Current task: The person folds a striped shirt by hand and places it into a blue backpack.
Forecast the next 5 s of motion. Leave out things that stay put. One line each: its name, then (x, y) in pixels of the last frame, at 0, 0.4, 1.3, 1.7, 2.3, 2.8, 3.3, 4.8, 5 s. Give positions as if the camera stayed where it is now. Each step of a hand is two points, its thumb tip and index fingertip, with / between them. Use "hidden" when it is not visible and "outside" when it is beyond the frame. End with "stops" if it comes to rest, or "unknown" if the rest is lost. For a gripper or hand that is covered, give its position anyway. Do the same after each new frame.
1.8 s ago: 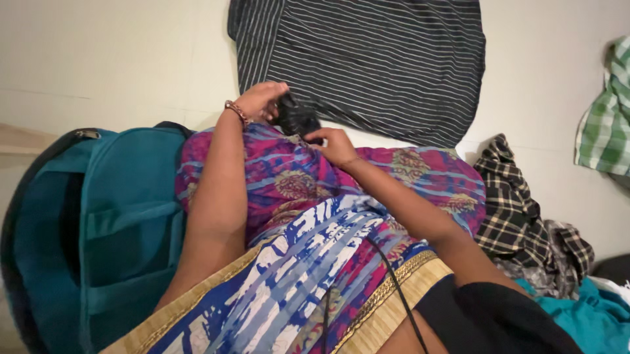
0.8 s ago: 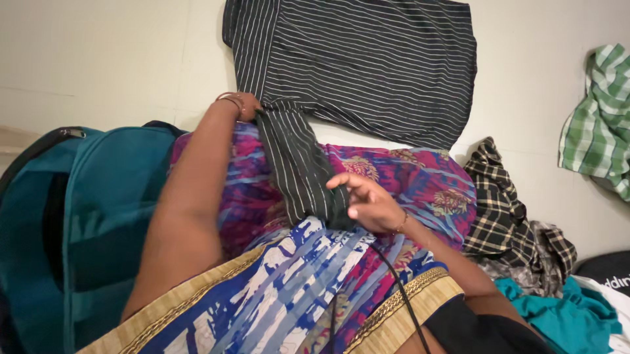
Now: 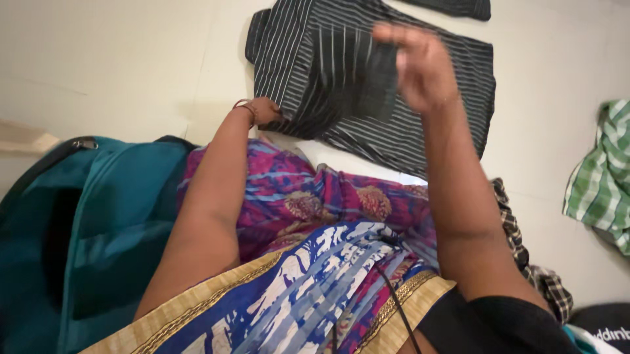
black striped shirt: (369, 83) (369, 75) (361, 79) (359, 86) (355, 90) (355, 81) (356, 71) (350, 79) (351, 79)
left hand: (277, 119)/(273, 120) (283, 95)/(273, 95) (270, 113)/(251, 108) (261, 107)/(249, 107) (274, 109)/(249, 104) (263, 63)/(244, 57) (263, 27)/(251, 33) (239, 94)/(218, 86) (243, 82)/(219, 80)
right hand: (397, 65)/(386, 37) outside (402, 184)/(416, 166) (415, 183)/(417, 174) (426, 178)/(428, 164) (456, 159)/(455, 150) (472, 139)/(474, 134) (464, 141)/(471, 140) (454, 152)/(459, 149)

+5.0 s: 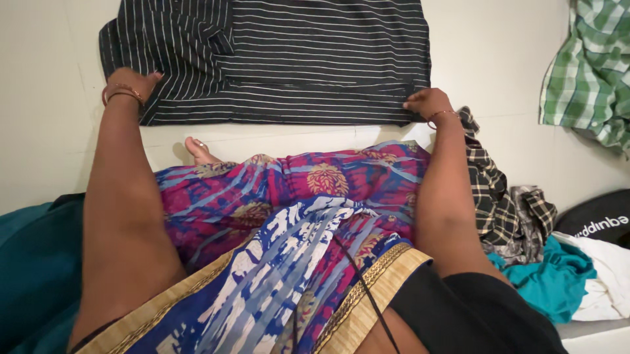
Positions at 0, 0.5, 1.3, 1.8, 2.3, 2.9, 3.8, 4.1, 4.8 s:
left hand: (160, 80)/(133, 84) (154, 76)/(146, 77) (147, 61)/(132, 54) (136, 120)/(135, 110) (149, 118)/(145, 123) (147, 115)/(141, 129) (134, 114)/(132, 119) (139, 92)/(138, 98) (125, 88)/(101, 72)
right hand: (406, 106)/(411, 101) (406, 88)/(414, 90) (417, 66)/(423, 63) (395, 115)/(410, 120) (400, 122)/(408, 125) (411, 129)/(411, 124) (421, 98)/(419, 102) (428, 96)/(431, 95) (441, 88)/(448, 79)

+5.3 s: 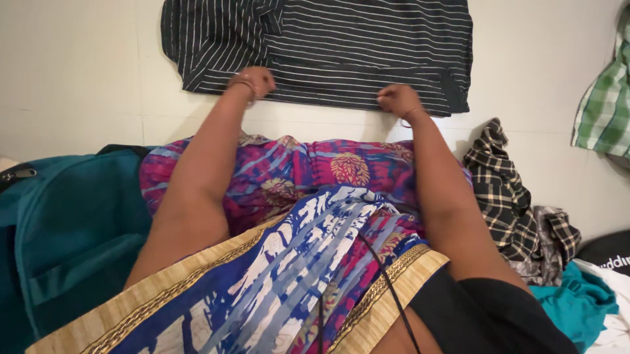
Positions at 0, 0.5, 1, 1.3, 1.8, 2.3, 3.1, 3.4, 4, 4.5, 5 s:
black striped shirt: (321, 41) (324, 39) (329, 42) (329, 46) (327, 46) (329, 47) (328, 47) (336, 48) (336, 44) (329, 49) (331, 43)
left hand: (272, 87)/(273, 85) (220, 77)/(212, 74) (298, 115)/(302, 96) (305, 117)/(306, 105) (294, 105)/(293, 74) (297, 90)/(298, 76) (213, 87)/(203, 89) (258, 89)/(247, 91) (252, 85)/(251, 85) (206, 90)/(200, 85) (235, 83)/(222, 86)
right hand: (379, 101)/(379, 96) (440, 84)/(446, 76) (375, 114)/(372, 103) (385, 110)/(387, 105) (370, 105)/(364, 82) (385, 83)/(388, 75) (440, 104)/(449, 102) (388, 106)/(386, 101) (418, 89)/(425, 81) (441, 97)/(452, 96) (409, 105)/(409, 101)

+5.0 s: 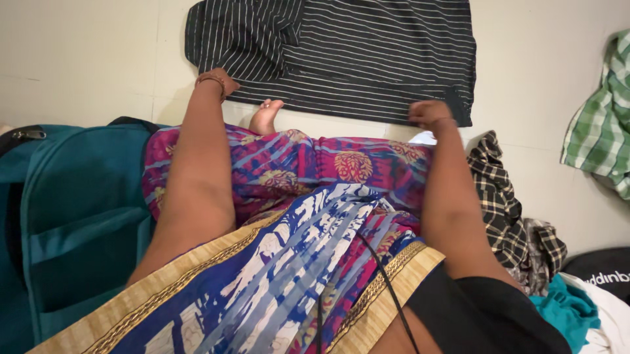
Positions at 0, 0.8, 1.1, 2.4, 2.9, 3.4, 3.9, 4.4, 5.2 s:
black striped shirt: (335, 54) (324, 50) (324, 48) (316, 42) (325, 43) (338, 59) (333, 60) stops
left hand: (238, 87)/(225, 89) (251, 79)/(236, 73) (244, 29)/(217, 11) (273, 84)/(287, 54) (261, 100)/(270, 80) (257, 115)/(255, 93) (243, 118)/(243, 98) (233, 114)/(223, 97) (235, 119)/(221, 105)
right hand: (407, 119)/(408, 115) (409, 92)/(414, 86) (398, 100)/(402, 95) outside (460, 84)/(450, 84) (477, 115)/(481, 112) (433, 105)/(446, 94) (430, 108)/(448, 103) (442, 108)/(460, 98)

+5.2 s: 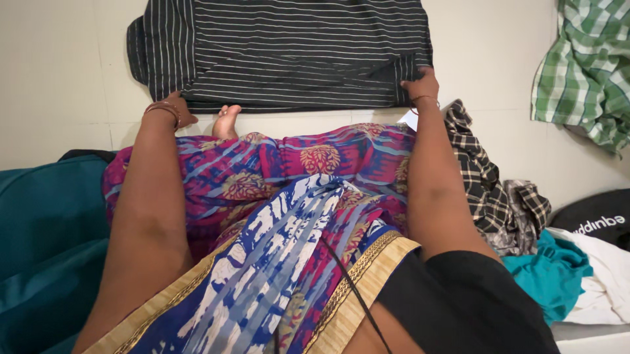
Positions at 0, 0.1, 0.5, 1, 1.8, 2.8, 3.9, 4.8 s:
left hand: (195, 120)/(180, 108) (195, 120)/(181, 110) (192, 120)/(177, 106) (194, 120)/(176, 106) (190, 103)/(184, 99) (233, 75)/(241, 69) (227, 102)/(227, 65) (278, 140)/(276, 139)
right hand: (402, 83)/(418, 71) (398, 82)/(422, 56) (396, 84)/(408, 60) (412, 66)/(420, 48) (409, 75)/(427, 50) (366, 82)/(366, 68) (356, 104)/(354, 91) (372, 115)/(370, 106)

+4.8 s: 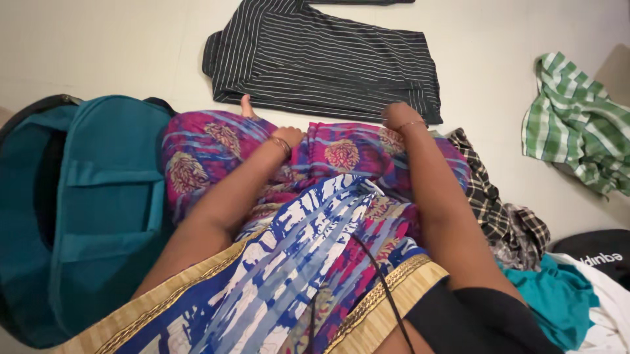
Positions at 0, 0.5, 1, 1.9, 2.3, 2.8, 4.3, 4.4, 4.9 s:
left hand: (300, 141)/(298, 141) (315, 110)/(317, 108) (309, 142)/(310, 134) (104, 72)/(102, 78) (100, 112)/(106, 124) (343, 149)/(342, 136) (353, 151)/(352, 148) (352, 151)/(351, 148) (364, 124)/(358, 117)
right hand: (384, 123)/(383, 117) (325, 128)/(327, 132) (333, 142)/(343, 142) (424, 125)/(426, 102) (348, 126)/(344, 115) (365, 127)/(362, 117) (540, 123)/(537, 124) (536, 123)/(541, 118) (387, 96)/(393, 83)

